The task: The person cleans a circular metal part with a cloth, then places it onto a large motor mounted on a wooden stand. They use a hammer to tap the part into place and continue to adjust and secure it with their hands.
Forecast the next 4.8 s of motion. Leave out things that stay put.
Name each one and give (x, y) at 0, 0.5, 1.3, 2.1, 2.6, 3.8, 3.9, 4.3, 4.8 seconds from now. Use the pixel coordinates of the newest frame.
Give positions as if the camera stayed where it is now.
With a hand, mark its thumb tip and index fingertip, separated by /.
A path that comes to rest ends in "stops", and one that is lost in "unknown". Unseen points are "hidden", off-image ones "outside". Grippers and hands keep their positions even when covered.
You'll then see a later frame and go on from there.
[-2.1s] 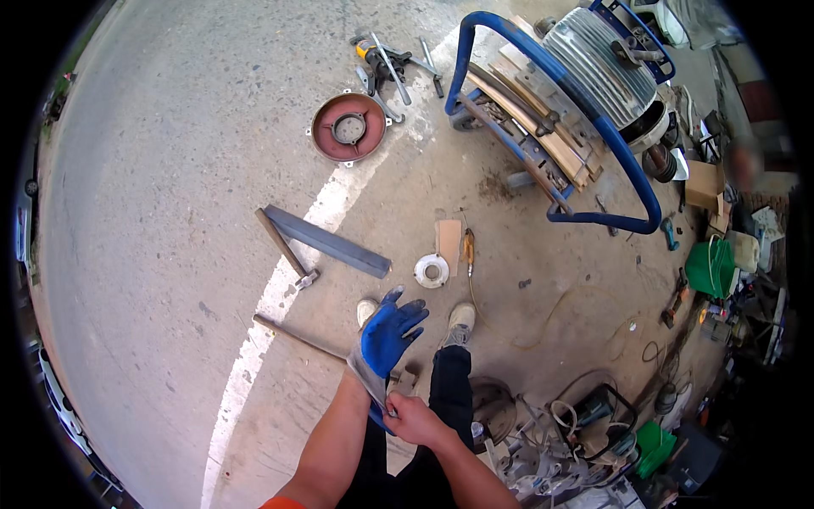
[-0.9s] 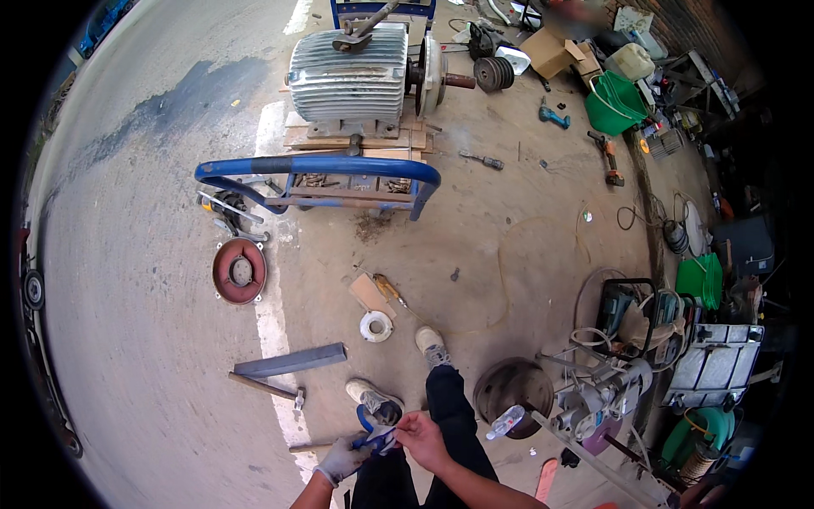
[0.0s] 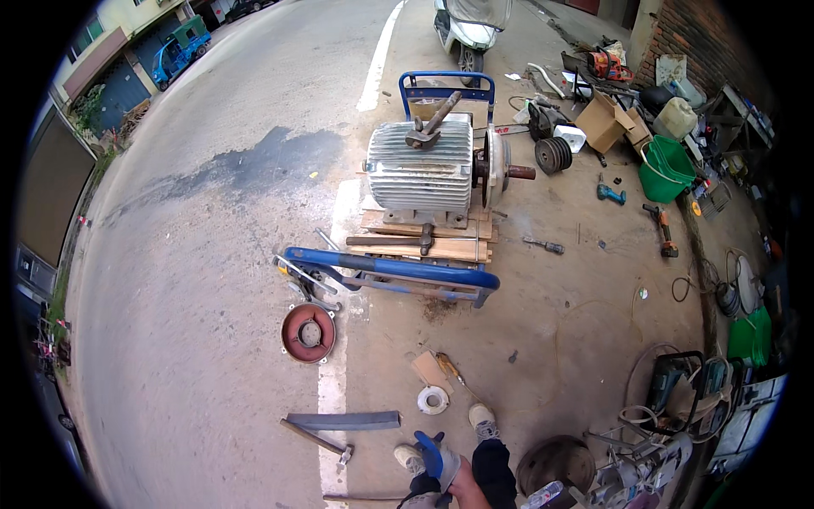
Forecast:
orange air blow gun: (448, 365) (448, 365) (448, 365) (455, 364) (362, 425) (317, 404) (316, 401) (308, 412) (314, 410)
small round bearing cap: (432, 400) (432, 400) (432, 400) (429, 402) (343, 414) (298, 422) (296, 424) (297, 430) (296, 434)
left hand: (451, 494)/(447, 495) outside (452, 448)/(446, 447) (425, 402)/(425, 406) (333, 421)/(339, 418) (288, 431)/(298, 426) (288, 433)/(298, 429) (289, 439)/(298, 436) (288, 443)/(298, 438)
right hand: (439, 455)/(430, 451) (440, 469)/(439, 470) (463, 396)/(460, 396) (457, 370)/(455, 367) (370, 431)/(370, 420) (318, 408)/(332, 409) (316, 409)/(330, 408) (309, 419)/(320, 422) (314, 417)/(328, 417)

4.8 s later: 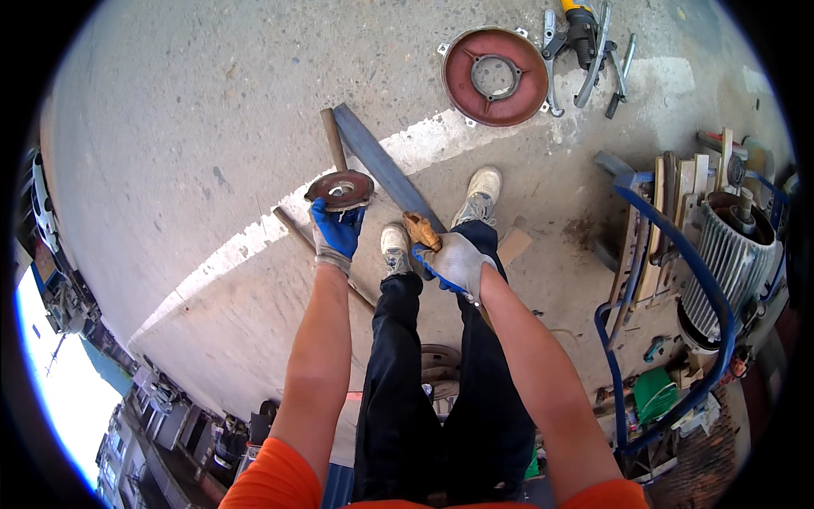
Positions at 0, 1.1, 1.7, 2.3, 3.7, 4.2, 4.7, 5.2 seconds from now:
orange air blow gun: (421, 232) (457, 197) (509, 216) (510, 203) (458, 1) outside outside outside
small round bearing cap: (341, 191) (396, 171) (410, 137) stops
large red motor end cover: (495, 76) (495, 76) (495, 76) (487, 75) outside outside stops
left hand: (319, 198)/(334, 188) (381, 176)/(388, 173) (382, 131)/(371, 127) (434, 61)/(421, 56) outside outside outside outside
right hand: (415, 252)/(427, 260) (457, 210)/(457, 214) (510, 220)/(512, 217) (517, 200)/(522, 195) (469, 5)/(460, 14) outside outside outside

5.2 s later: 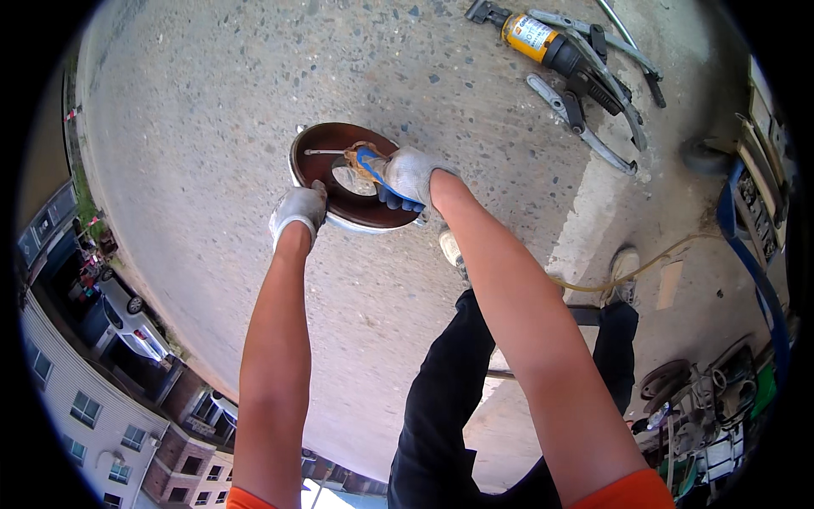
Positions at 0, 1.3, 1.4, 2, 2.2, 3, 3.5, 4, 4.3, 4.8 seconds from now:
orange air blow gun: (365, 162) (551, 202) (571, 201) (650, 194) stops
large red motor end cover: (355, 177) (375, 177) (375, 192) (507, 203) (508, 200) hidden hidden hidden hidden (566, 260)
left hand: (316, 182)/(310, 203) (340, 188)/(336, 208) (344, 194)/(341, 214) (459, 226)/(468, 239) (485, 240)/(490, 253) (697, 451)/(709, 429) unknown
right hand: (365, 158)/(389, 197) (574, 228)/(583, 220) (586, 231)/(598, 221) (651, 370)/(652, 360) (646, 395)/(646, 388) (635, 456)/(627, 450) (692, 464)/(684, 456) (733, 438)/(727, 431) (722, 432)/(718, 426) (699, 460)/(703, 450)

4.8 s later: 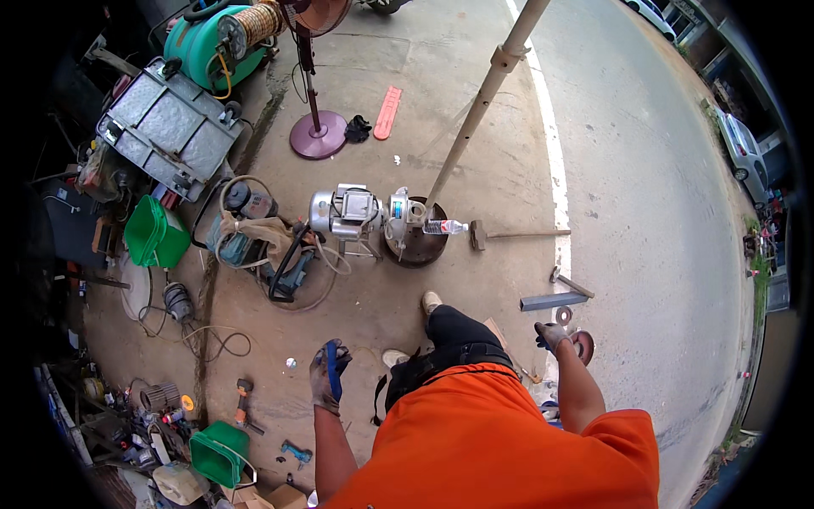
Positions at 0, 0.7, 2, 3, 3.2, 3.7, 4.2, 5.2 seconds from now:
black cloth rag: (357, 129) (357, 129) (378, 130) (537, 67) (567, 78) (594, 107) (600, 113) (611, 119)
left hand: (326, 347)/(336, 343) (471, 149)/(490, 142) (373, 134)/(371, 140) (564, 54)/(530, 50) (603, 78)/(570, 66) (647, 123)/(623, 115) (642, 133)/(619, 136) (660, 116)/(646, 128)
right hand: (535, 325)/(536, 333) (587, 277)/(582, 283) (471, 96)/(468, 99) (541, 69)/(529, 74) (570, 79)/(561, 81) (601, 104)/(591, 108) (611, 106)/(608, 109) (614, 101)/(621, 110)

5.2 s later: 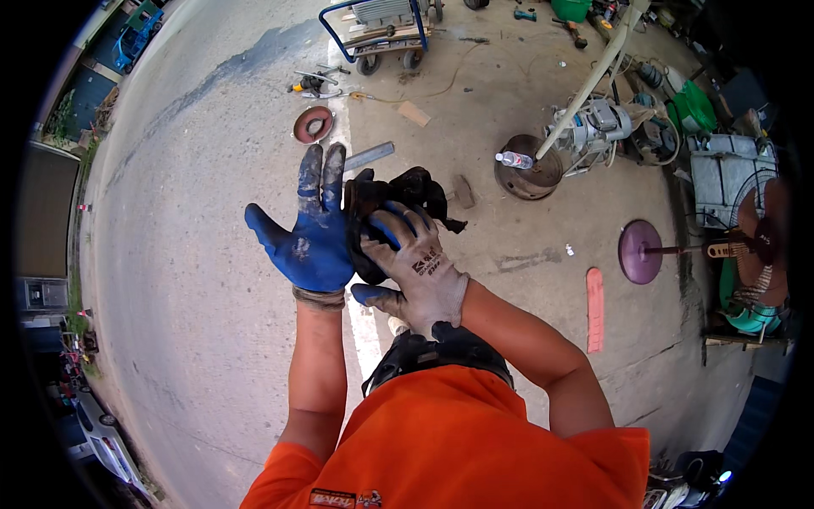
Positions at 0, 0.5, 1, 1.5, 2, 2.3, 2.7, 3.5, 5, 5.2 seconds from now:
black cloth rag: (394, 210) (408, 192) (392, 218) (443, 199) (362, 165) (353, 158) (328, 143) (296, 141) (347, 180) (396, 211)
left hand: (251, 208)/(323, 151) (237, 236)/(294, 167) (275, 232)/(328, 199) (257, 193)/(293, 173) (234, 147)/(265, 131) (215, 119)/(240, 107) (202, 86)/(226, 76) (212, 62)/(234, 55) (247, 66)/(262, 73) (236, 120)/(243, 120)
right hand: (373, 284)/(363, 242) (392, 199)/(400, 182) (360, 222)/(365, 204) (388, 164)/(394, 154) (273, 154)/(274, 139) (269, 115)/(275, 104) (256, 76)/(262, 70) (229, 73)/(241, 62) (292, 104)/(301, 99) (345, 124)/(355, 120)

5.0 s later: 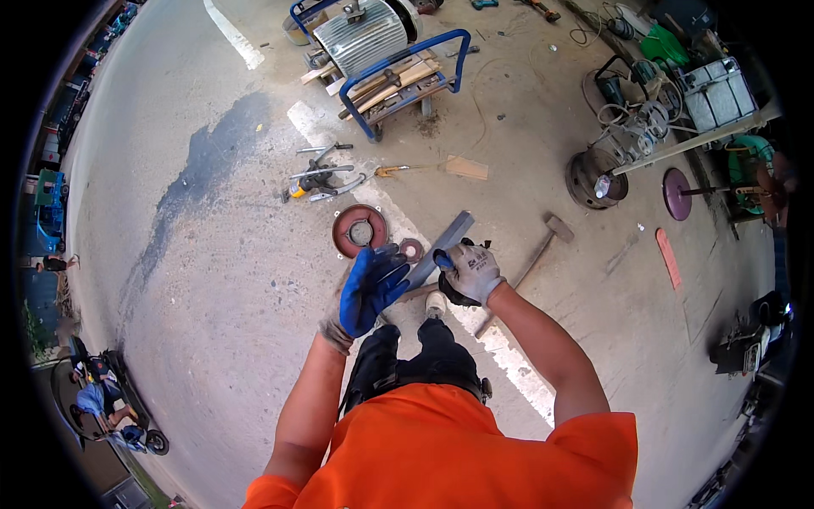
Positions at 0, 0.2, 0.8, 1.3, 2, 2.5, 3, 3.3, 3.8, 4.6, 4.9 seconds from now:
black cloth rag: (460, 280) (514, 279) (541, 222) stops
left hand: (357, 256)/(387, 252) (340, 317)/(339, 306) (294, 370)/(301, 378) (202, 284)/(210, 290) (181, 182)/(185, 193) (246, 68)/(248, 72) (299, 57)/(314, 50) (319, 58)/(331, 41) (339, 43)/(347, 39) (336, 45)/(345, 39) (335, 51)/(346, 39)
right hand: (451, 269)/(452, 253) (513, 253)/(516, 241) (437, 294)/(448, 293) (333, 254)/(345, 260) (280, 141)/(287, 146) (287, 131)/(295, 138) (309, 76)/(327, 80) (331, 63)/(350, 65) (352, 56)/(362, 56) (342, 59)/(356, 59) (342, 60)/(359, 60)

